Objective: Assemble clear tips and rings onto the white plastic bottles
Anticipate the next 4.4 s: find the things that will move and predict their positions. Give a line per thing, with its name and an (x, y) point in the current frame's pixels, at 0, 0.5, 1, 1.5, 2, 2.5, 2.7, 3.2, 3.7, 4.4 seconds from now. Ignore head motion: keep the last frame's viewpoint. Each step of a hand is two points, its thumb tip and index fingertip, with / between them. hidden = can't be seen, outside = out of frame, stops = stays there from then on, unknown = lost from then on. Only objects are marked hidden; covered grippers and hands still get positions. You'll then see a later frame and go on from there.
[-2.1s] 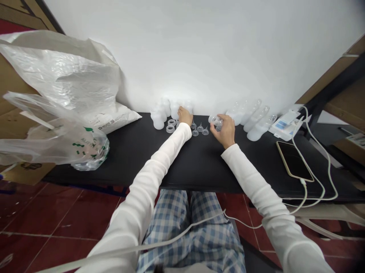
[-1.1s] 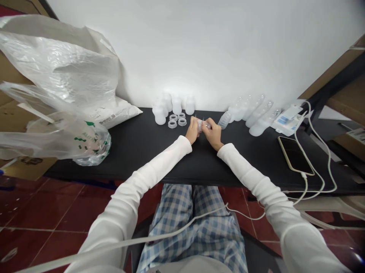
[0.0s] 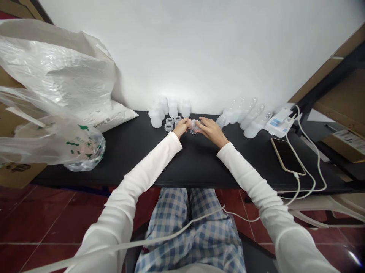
clear plastic cap: (196, 126) (195, 128) (202, 126) (212, 133) (227, 126) (220, 124) stops
translucent screw ring: (193, 124) (191, 127) (196, 125) (183, 124) (188, 127) (192, 124) (198, 124) (197, 129) (184, 128) (182, 129)
clear pointed tip: hidden hidden hidden hidden hidden (197, 125) (203, 126) (204, 131) (210, 127) (209, 131)
left hand: (192, 120)/(190, 125) (193, 119)/(187, 127) (197, 120)/(193, 127) (181, 116)/(178, 125) (187, 117)/(183, 126) (192, 120)/(190, 126) (196, 123)/(194, 127) (203, 129)/(201, 126) (188, 122)/(185, 128) (183, 133)/(183, 129)
right hand: (196, 130)/(194, 125) (200, 132)/(192, 134) (196, 129)/(198, 121) (210, 130)/(209, 129) (222, 129)/(228, 126) (223, 122)/(224, 114) (205, 128)/(206, 122) (198, 133)/(202, 132) (208, 130)/(207, 128) (240, 113)/(239, 109)

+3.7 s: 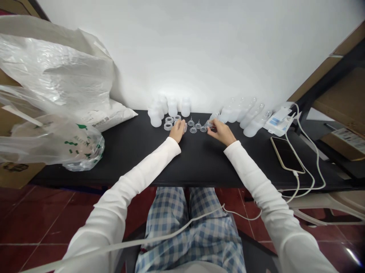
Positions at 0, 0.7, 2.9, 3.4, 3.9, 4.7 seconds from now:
white plastic bottle: (253, 128) (255, 127) (193, 131) (188, 126) (185, 124) (184, 126)
translucent screw ring: (184, 127) (181, 128) (174, 129) hidden hidden hidden
clear plastic cap: (267, 115) (267, 115) (210, 133) (206, 127) (204, 125) (204, 129)
translucent screw ring: (263, 119) hidden (206, 132) (200, 127) (197, 125) (196, 127)
left hand: (188, 121)/(185, 127) (183, 132)/(183, 129) (191, 123)/(187, 128) unknown
right hand: (208, 129)/(207, 127) (240, 112)/(239, 108) (208, 125)/(207, 131) (205, 125)/(204, 125) (199, 130)/(201, 122) (199, 133)/(199, 124)

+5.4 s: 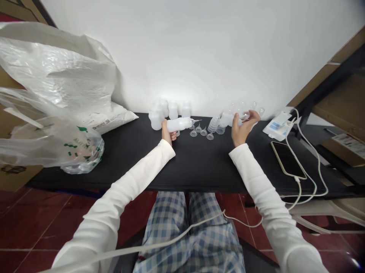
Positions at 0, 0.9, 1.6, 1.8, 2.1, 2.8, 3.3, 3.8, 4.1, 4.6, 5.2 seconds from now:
white plastic bottle: (177, 124) (183, 127) (188, 131) (187, 131) (187, 130) (189, 131) (189, 130) (188, 128) (186, 125) (180, 115) (186, 112)
clear plastic cap: (244, 117) (220, 125) stops
translucent screw ring: (189, 122) (195, 128) (201, 133) (199, 134) (199, 132) (202, 133) (202, 133) (187, 145) (187, 145) (190, 148) (201, 138)
clear pointed tip: (194, 121) (200, 128) (204, 135) (204, 134) (204, 133) hidden hidden (190, 145) (190, 145) (191, 148) (200, 138)
left hand: (165, 117)/(174, 127) (173, 117)/(178, 127) (182, 119)/(182, 129) (180, 118)/(183, 131) (179, 118)/(181, 130) (181, 119)/(183, 128) (181, 118)/(182, 128) (177, 117)/(182, 128) (177, 118)/(183, 125) (187, 122)/(180, 114) (193, 119)/(184, 115)
right hand: (236, 115)/(247, 106) (217, 126)/(214, 121) (197, 138)/(196, 128) (202, 135)/(194, 135) (201, 136)/(199, 126) (201, 132)/(202, 133) (201, 133)/(201, 131) (197, 139)/(200, 128) (191, 145)/(192, 135) (186, 155)/(183, 149) (193, 146)/(195, 134)

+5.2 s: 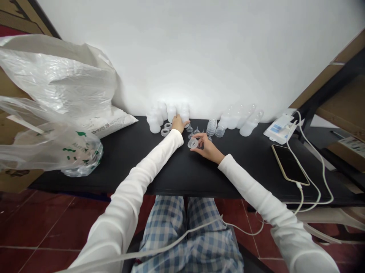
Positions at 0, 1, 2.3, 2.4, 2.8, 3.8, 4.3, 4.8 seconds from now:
white plastic bottle: (249, 127) (249, 127) (249, 127) (249, 127) (249, 127) (253, 123) (262, 112) (191, 129)
translucent screw ring: (193, 143) (189, 140) hidden hidden (154, 137) (159, 136) stops
clear plastic cap: (260, 114) (260, 114) (260, 114) (260, 114) (260, 114) (264, 102) (267, 95) (194, 114)
translucent screw ring: (256, 119) (256, 119) (256, 119) (256, 119) hidden hidden (266, 100) (193, 119)
left hand: (192, 122)/(182, 118) (197, 134)/(192, 138) unknown
right hand: (190, 149)/(193, 137) (195, 138)/(200, 140) (199, 141)/(198, 137) (199, 141)/(198, 137) (240, 121)/(245, 111) (246, 131)/(255, 124) (261, 113)/(266, 114) (197, 140)/(197, 135)

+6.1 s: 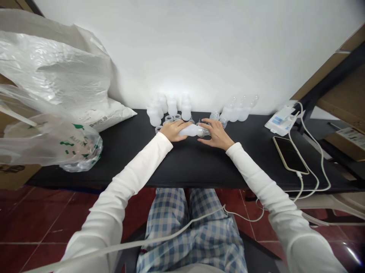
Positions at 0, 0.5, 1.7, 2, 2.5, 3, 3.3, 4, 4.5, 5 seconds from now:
white plastic bottle: (189, 130) (189, 127) (132, 112) (142, 113) stops
clear plastic cap: (204, 132) (206, 129) (212, 129) (210, 129) (204, 130) (200, 132) (197, 133) (200, 128) (200, 131) (197, 130)
translucent screw ring: (199, 131) (200, 129) (206, 127) (204, 126) (198, 129) (194, 130) (192, 131) (194, 126) (193, 128) (191, 129)
left hand: (186, 135)/(191, 123) (185, 130)/(189, 120) (144, 114)/(132, 113) (149, 120)/(142, 116) (189, 128)/(191, 128) (194, 127)/(189, 133) (191, 128)/(185, 132) (192, 123)/(188, 130) (194, 125)/(189, 131) (191, 120)/(186, 130)
right hand: (199, 137)/(197, 125) (202, 133)/(201, 124) (203, 132)/(206, 120) (202, 133)/(203, 121) (196, 135)/(199, 123) (193, 137)/(194, 126) (198, 135)/(190, 133) (193, 133)/(195, 124) (194, 135)/(195, 125) (196, 134)/(193, 132)

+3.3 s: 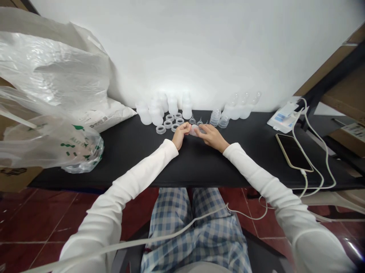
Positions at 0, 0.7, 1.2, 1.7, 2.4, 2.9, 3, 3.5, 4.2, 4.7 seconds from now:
clear plastic cap: (199, 131) (202, 127) (201, 129) (199, 129) (204, 127) (199, 133) (199, 131) (201, 126) (226, 115) (225, 116)
left hand: (193, 127)/(187, 131) (194, 122)/(189, 129) (195, 123)/(190, 130) (192, 119)/(187, 129) (195, 123)/(191, 128) (195, 123)/(191, 132) (194, 121)/(190, 130) (190, 119)/(186, 128) (189, 121)/(186, 129) (185, 121)/(184, 129)
right hand: (200, 134)/(191, 132) (195, 132)/(196, 122) (196, 133)/(196, 124) (198, 132)/(194, 131) (197, 129)/(198, 123) (204, 134)/(195, 136) (202, 134)/(194, 134) (204, 130)/(195, 128) (224, 116)/(227, 110) (200, 146)/(202, 142)

